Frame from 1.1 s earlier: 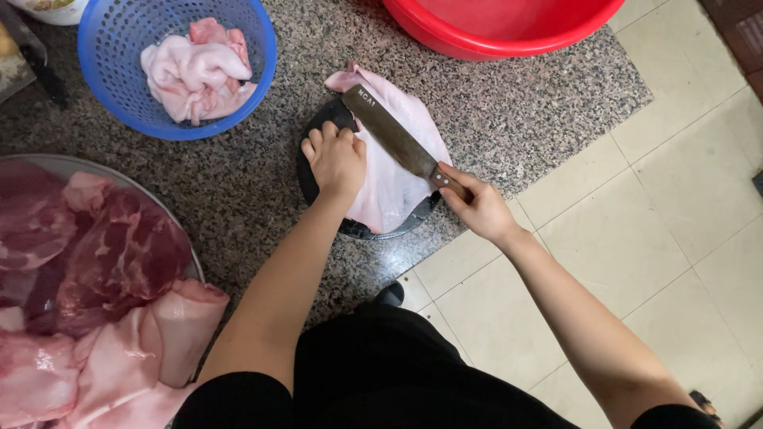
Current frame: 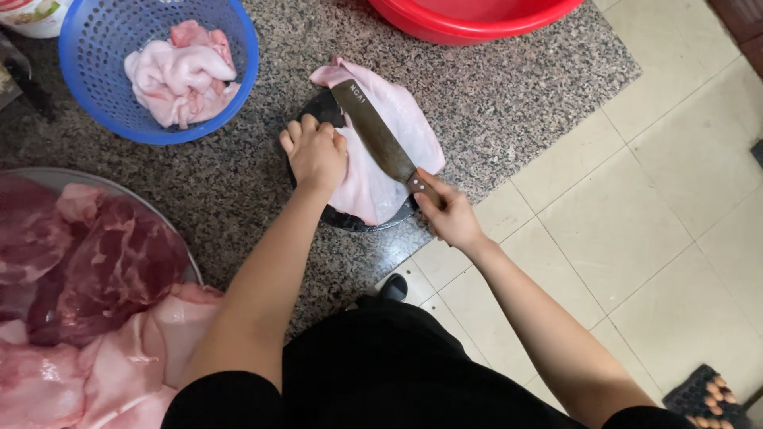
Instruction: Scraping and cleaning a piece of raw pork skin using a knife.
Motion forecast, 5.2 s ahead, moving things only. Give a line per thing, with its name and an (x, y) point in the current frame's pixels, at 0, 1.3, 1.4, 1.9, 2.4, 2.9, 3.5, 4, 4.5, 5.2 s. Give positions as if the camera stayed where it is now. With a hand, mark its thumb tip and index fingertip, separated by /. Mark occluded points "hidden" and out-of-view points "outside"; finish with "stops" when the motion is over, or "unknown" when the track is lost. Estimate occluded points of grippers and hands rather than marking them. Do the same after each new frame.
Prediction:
knife with wooden handle: (384, 145) (403, 178) (399, 175) (398, 181) (422, 229) (425, 220) (453, 234) (484, 245) (472, 237) (426, 140)
pale sheet of raw pork skin: (381, 149) (392, 137) (392, 136) (391, 136) (391, 132) (386, 132) (380, 145) (371, 128) (371, 123) (364, 165)
left hand: (340, 136)/(330, 138) (361, 165)/(359, 153) (362, 166)/(357, 152) (364, 170)/(353, 155) (355, 180)/(350, 151) (360, 173)/(345, 155) (321, 212)/(298, 189) (385, 164)/(377, 175) (356, 175)/(361, 186) (344, 227)/(352, 232)
right hand: (417, 198)/(417, 170) (428, 240)/(433, 212) (423, 237)/(429, 209) (420, 243)/(427, 214) (447, 287)/(451, 259) (446, 280)/(452, 251) (463, 296)/(473, 268) (496, 307)/(505, 279) (494, 296)/(499, 268) (470, 202)/(478, 179)

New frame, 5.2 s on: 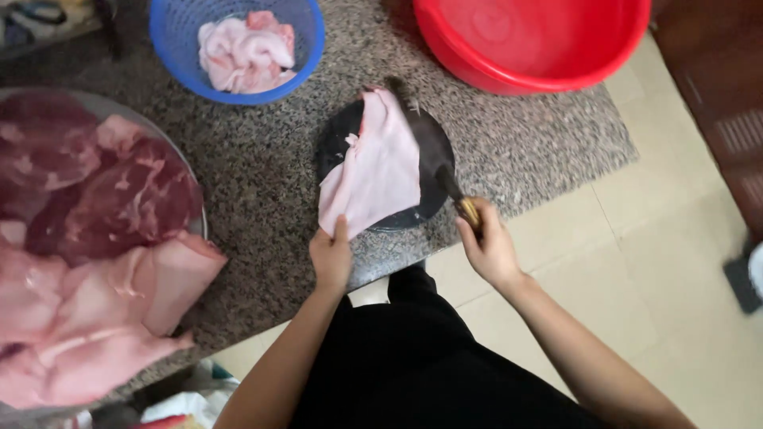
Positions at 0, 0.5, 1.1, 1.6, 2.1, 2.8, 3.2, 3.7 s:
knife with wooden handle: (435, 155) (423, 156) (435, 144) (435, 140) (428, 151) (440, 152) (495, 158) (479, 142)
pale sheet of raw pork skin: (374, 167) (382, 168) (394, 156) (395, 145) (388, 158) (389, 164) (389, 187) (378, 192)
left hand: (341, 219)/(347, 227) (350, 227)/(353, 222) (362, 169)/(360, 144) (358, 160)/(343, 142) (384, 169)/(365, 158) (378, 172)/(352, 170) (390, 184)/(374, 177) (370, 172)/(353, 172)
right hand: (462, 219)/(473, 200) (478, 181)/(458, 155) (483, 177)/(470, 146) (491, 166)/(472, 138) (491, 170)/(466, 149) (502, 169)/(480, 147) (555, 174)/(533, 154) (523, 193)/(519, 160)

